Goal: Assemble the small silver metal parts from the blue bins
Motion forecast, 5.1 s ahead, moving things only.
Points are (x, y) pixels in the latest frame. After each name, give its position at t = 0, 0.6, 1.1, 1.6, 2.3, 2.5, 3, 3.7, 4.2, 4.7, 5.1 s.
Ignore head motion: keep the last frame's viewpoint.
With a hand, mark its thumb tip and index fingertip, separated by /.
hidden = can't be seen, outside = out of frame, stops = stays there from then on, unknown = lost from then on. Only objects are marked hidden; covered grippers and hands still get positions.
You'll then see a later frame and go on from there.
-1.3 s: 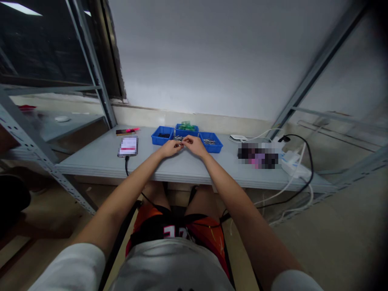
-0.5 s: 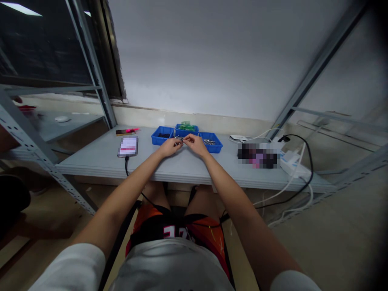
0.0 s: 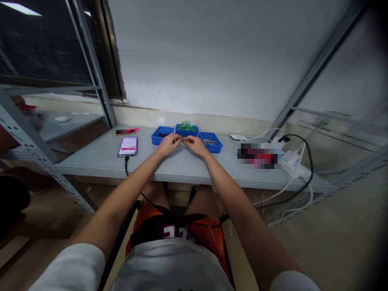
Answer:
left hand: (181, 140)/(182, 140) (182, 141)/(182, 140) (179, 138)/(180, 137) (180, 140)/(182, 139) (169, 135)/(168, 138) (170, 135)/(168, 138) (170, 136)/(169, 138) (180, 146)/(182, 145) (179, 150)/(181, 149) stops
right hand: (183, 142)/(183, 143) (183, 141)/(183, 142) (185, 144)/(184, 141) (183, 141)/(182, 141) (180, 148)/(180, 146) (179, 149)/(179, 147) (180, 147)/(180, 144) (188, 145)/(185, 145) (190, 145)/(186, 143) (184, 146)/(179, 144) (189, 147)/(184, 146)

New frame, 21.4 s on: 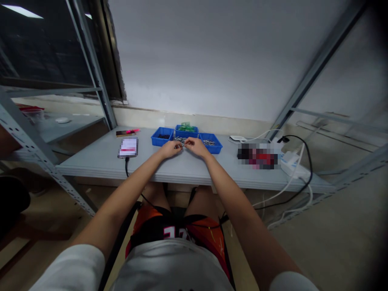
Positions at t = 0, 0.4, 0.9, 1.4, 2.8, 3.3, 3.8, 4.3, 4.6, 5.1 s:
left hand: (181, 149)/(182, 149) (182, 145)/(183, 146) (175, 136)/(174, 135) (174, 138)/(176, 135) (179, 150)/(179, 149) (178, 146)/(174, 151) (179, 143)/(176, 145) (184, 150)/(180, 145) (185, 151)/(182, 141) (183, 142)/(184, 141)
right hand: (185, 145)/(184, 145) (184, 149)/(184, 149) (187, 144)/(185, 144) (182, 147)/(181, 146) (185, 146)/(183, 148) (185, 145)/(183, 147) (185, 144)/(183, 145) (188, 137)/(184, 137) (187, 139)/(183, 138) (186, 140)/(181, 139)

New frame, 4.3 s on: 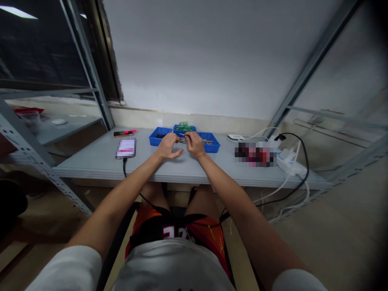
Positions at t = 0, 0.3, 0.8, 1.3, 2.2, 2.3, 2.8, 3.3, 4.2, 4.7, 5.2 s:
left hand: (182, 150)/(178, 145) (183, 150)/(179, 141) (181, 142)/(182, 140) (179, 144)/(180, 145) (180, 143)/(180, 144) (179, 144)/(179, 143) (180, 145)/(180, 144) (179, 144)/(179, 144) (179, 140)/(180, 139) (177, 138)/(179, 138) (179, 143)/(180, 145)
right hand: (186, 137)/(182, 136) (185, 138)/(181, 138) (184, 140)/(179, 139) (183, 143)/(180, 142) (182, 145)/(179, 146) (182, 143)/(179, 145) (182, 142)/(180, 143) (181, 143)/(179, 141) (182, 144)/(179, 145) (184, 139)/(182, 140) (184, 138)/(182, 139)

